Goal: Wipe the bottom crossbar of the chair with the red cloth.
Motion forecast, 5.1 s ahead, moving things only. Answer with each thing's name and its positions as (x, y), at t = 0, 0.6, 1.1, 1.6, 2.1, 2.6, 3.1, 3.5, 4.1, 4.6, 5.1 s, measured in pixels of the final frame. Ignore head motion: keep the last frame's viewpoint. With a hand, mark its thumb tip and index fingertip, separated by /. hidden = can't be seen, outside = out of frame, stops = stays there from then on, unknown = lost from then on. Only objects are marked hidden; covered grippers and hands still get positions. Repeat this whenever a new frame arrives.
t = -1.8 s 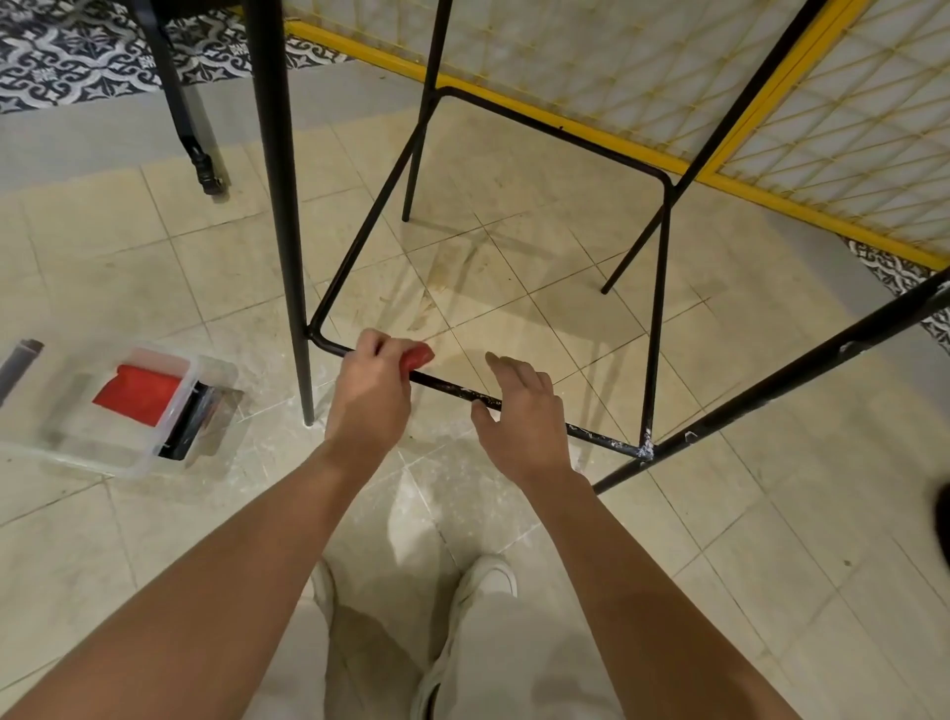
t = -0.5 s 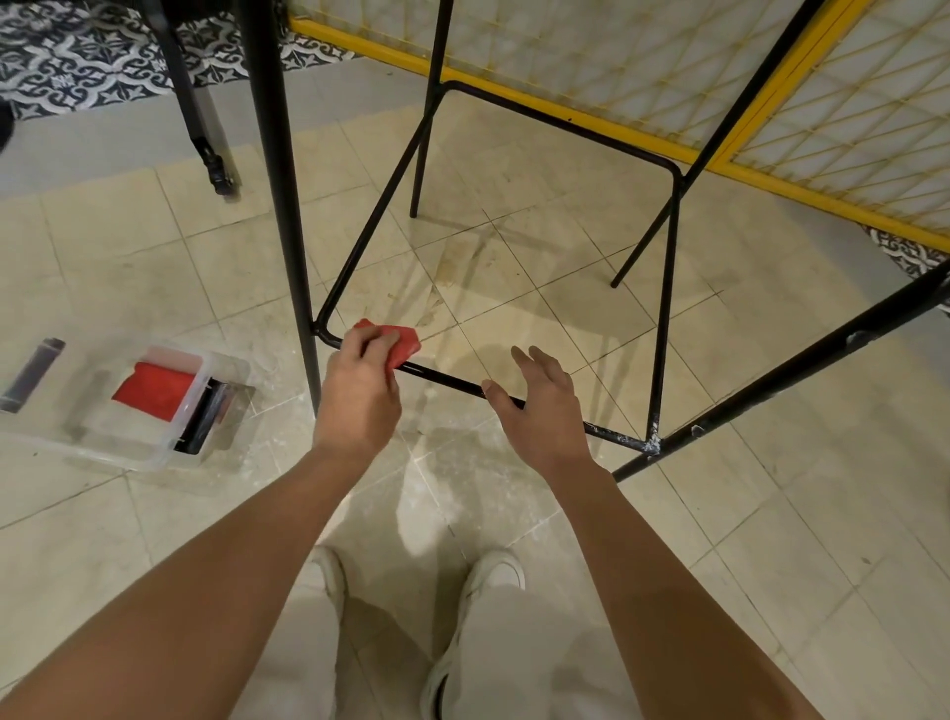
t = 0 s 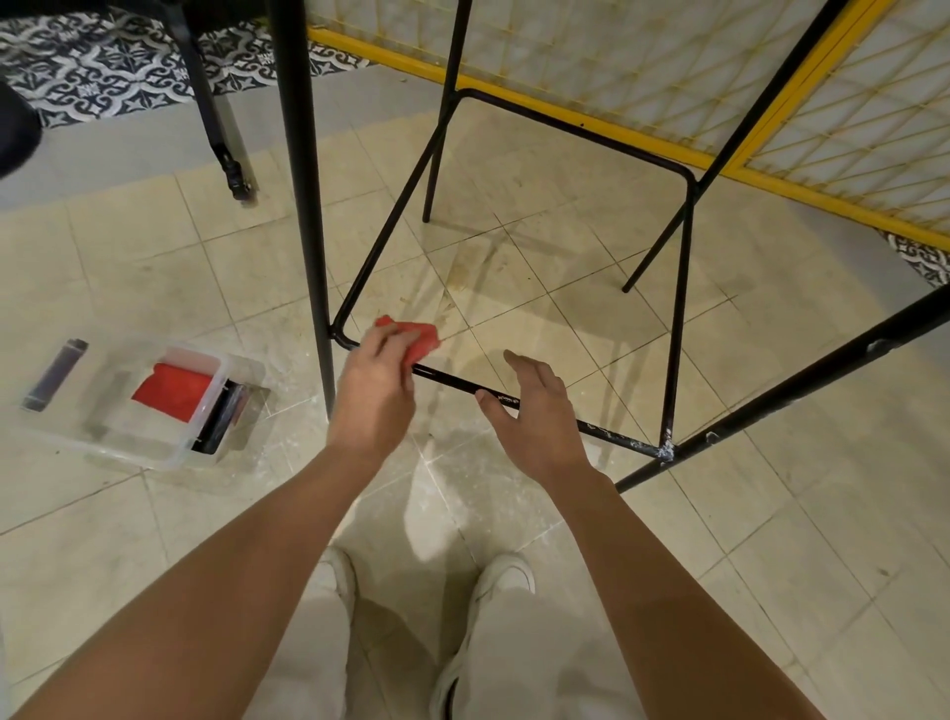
red cloth: (413, 340) (483, 359) (487, 377) (504, 386) (574, 408) (556, 406) (555, 405) (615, 431) (644, 434) (594, 409) (651, 442)
left hand: (402, 360)/(417, 329) (468, 372)/(488, 340) (473, 407)/(491, 365) (493, 402)/(506, 361) (554, 439)/(575, 397) (541, 417)/(563, 386) (542, 427)/(562, 392) (607, 443)/(621, 399) (635, 446)/(657, 413) (591, 415)/(605, 391) (645, 457)/(655, 417)
right hand: (481, 385)/(507, 344) (529, 387)/(553, 349) (562, 421)/(582, 383) (564, 418)/(587, 381) (578, 417)/(601, 381) (583, 418)/(605, 378) (593, 430)/(622, 388) (621, 450)/(645, 411) (644, 464)/(660, 439) (649, 460)/(656, 441) (664, 478)/(693, 458)

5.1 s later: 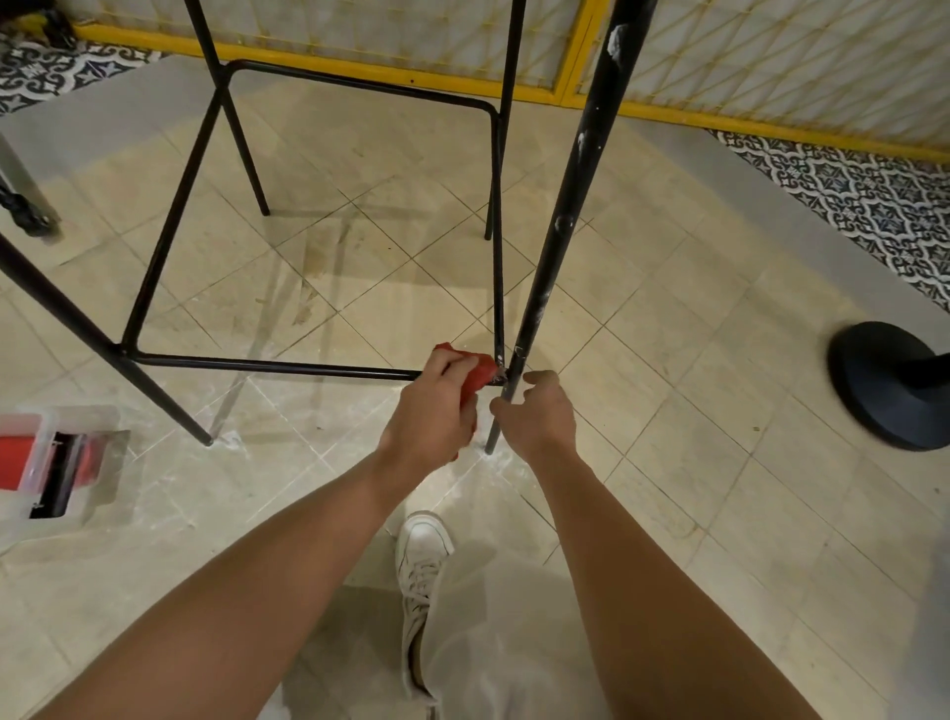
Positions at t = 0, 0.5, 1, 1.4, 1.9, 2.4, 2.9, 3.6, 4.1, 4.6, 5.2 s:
red cloth: (473, 371) (473, 363) (478, 363) (485, 353) (480, 364) (486, 346) (483, 343) (497, 323) (473, 330) (502, 322) (489, 367)
left hand: (469, 387)/(474, 347) (495, 403)/(490, 354) (505, 389)/(507, 365) (479, 367)/(489, 330) (469, 408)/(499, 371) (479, 382)/(500, 343) (457, 355)/(477, 323) (477, 344)/(499, 305) (459, 317)/(489, 293) (483, 352)/(527, 335) (459, 382)/(503, 362)
right hand: (495, 401)/(525, 376) (498, 399)/(517, 356) (505, 401)/(515, 356) (513, 405)/(515, 355) (512, 407)/(516, 356) (513, 406)/(516, 357) (511, 407)/(516, 357) (512, 399)/(530, 345) (507, 393)/(520, 340) (503, 395)/(517, 342) (504, 400)/(515, 345)

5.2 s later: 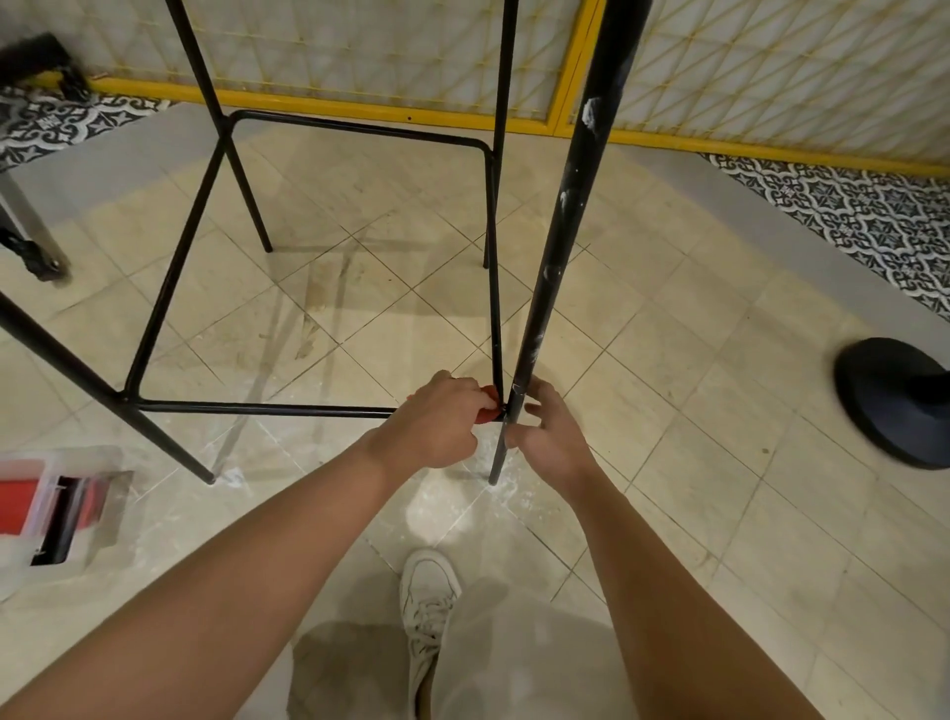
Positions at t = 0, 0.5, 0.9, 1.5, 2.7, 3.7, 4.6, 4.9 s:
red cloth: (487, 404) (497, 387) (490, 340) (493, 368) (480, 404) (465, 397) (474, 400) (478, 409)
left hand: (457, 420)/(502, 398) (488, 413)/(506, 390) (477, 365)/(492, 326) (485, 395)/(500, 363) (460, 464)/(486, 443) (435, 456)/(471, 400) (461, 465)/(496, 412) (471, 467)/(513, 428)
right hand: (503, 438)/(513, 380) (505, 431)/(525, 375) (508, 433)/(524, 377) (508, 431)/(521, 372) (526, 438)/(543, 381) stops

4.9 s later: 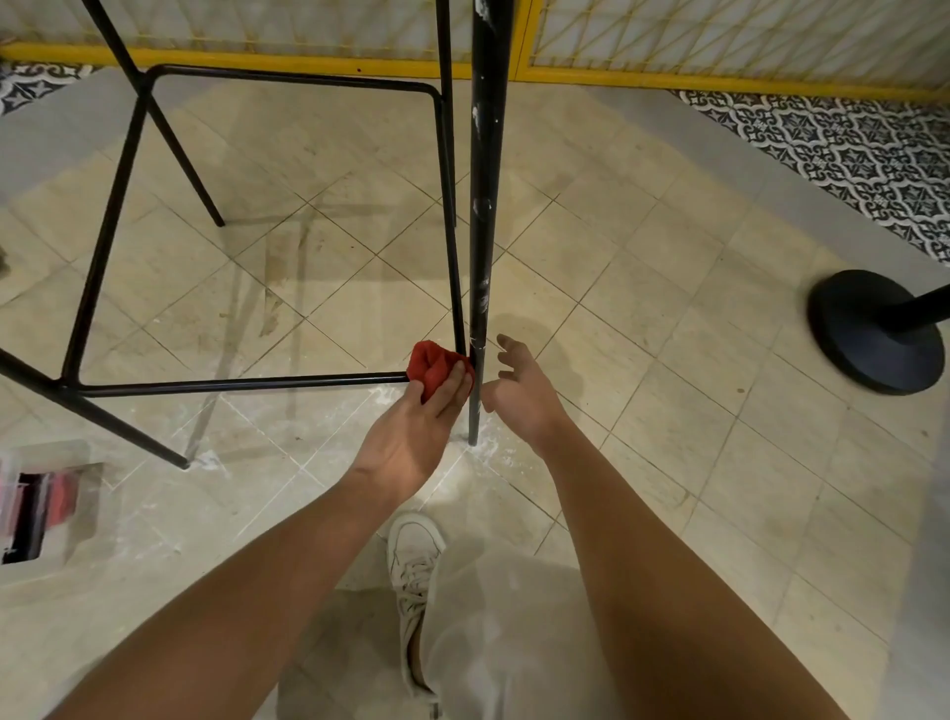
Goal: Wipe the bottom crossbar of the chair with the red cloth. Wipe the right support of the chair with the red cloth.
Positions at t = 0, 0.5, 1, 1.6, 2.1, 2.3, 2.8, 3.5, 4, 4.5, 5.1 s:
red cloth: (438, 368) (432, 370) (405, 306) hidden hidden hidden hidden hidden hidden hidden hidden
left hand: (435, 426)/(477, 384) (431, 409)/(457, 353) (408, 363)/(451, 266) unknown
right hand: (483, 394)/(498, 336) (477, 391)/(490, 328) (500, 358)/(519, 257) unknown

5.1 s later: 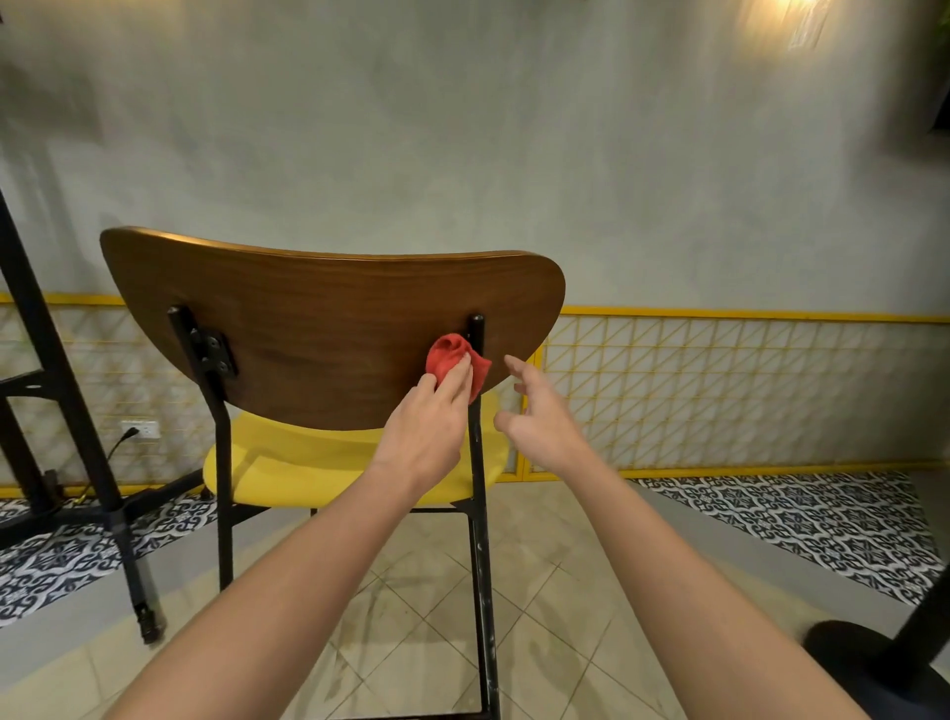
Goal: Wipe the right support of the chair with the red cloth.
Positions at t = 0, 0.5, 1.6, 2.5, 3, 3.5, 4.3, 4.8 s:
red cloth: (457, 364) (462, 369) (499, 377) (485, 410) (488, 412) (477, 401) (480, 410) (482, 429)
left hand: (449, 411)/(473, 345) (453, 422)/(472, 348) (481, 443)/(522, 387) (474, 433)/(449, 350) (466, 428)/(447, 350) (457, 426)/(430, 367) (461, 439)/(441, 387) (454, 441)/(443, 401)
right hand: (493, 414)/(505, 352) (495, 412)/(505, 348) (487, 403)/(485, 393) (479, 393)/(486, 372) (483, 391)/(483, 374) (474, 404)/(473, 378) (485, 426)/(472, 399) (480, 409)/(486, 389)

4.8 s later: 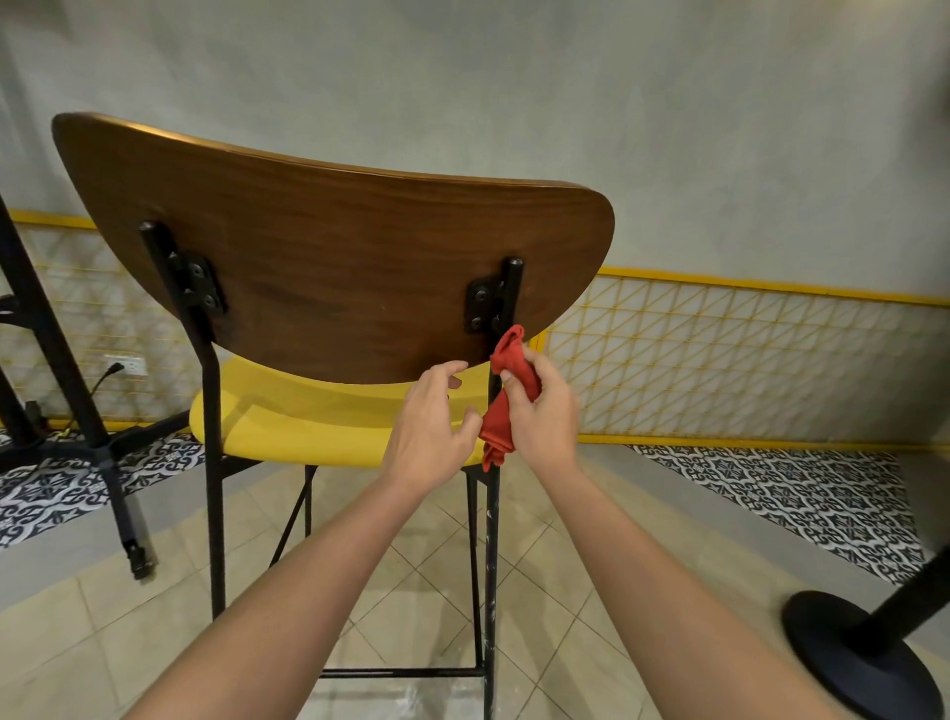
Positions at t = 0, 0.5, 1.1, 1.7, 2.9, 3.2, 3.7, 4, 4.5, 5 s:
red cloth: (506, 392) (508, 387) (506, 410) (501, 410) (503, 438) (526, 442) (515, 459) (511, 462) (509, 435) (483, 423)
left hand: (474, 403)/(463, 358) (472, 410)/(464, 376) (463, 414)/(455, 385) (464, 412)/(456, 383) (455, 423)/(460, 388) (461, 428)/(464, 391) (462, 431)/(463, 392) (464, 433)/(465, 394) (463, 438)/(464, 398) (458, 446)/(460, 406)
right hand: (506, 369)/(513, 346) (509, 360)/(512, 339) (502, 384)/(507, 377) (495, 384)/(511, 376) (494, 408)/(503, 396) (522, 412)/(522, 404) (505, 429)/(499, 427) (503, 427)/(493, 425) (494, 419)/(503, 408) (491, 441)/(484, 416)

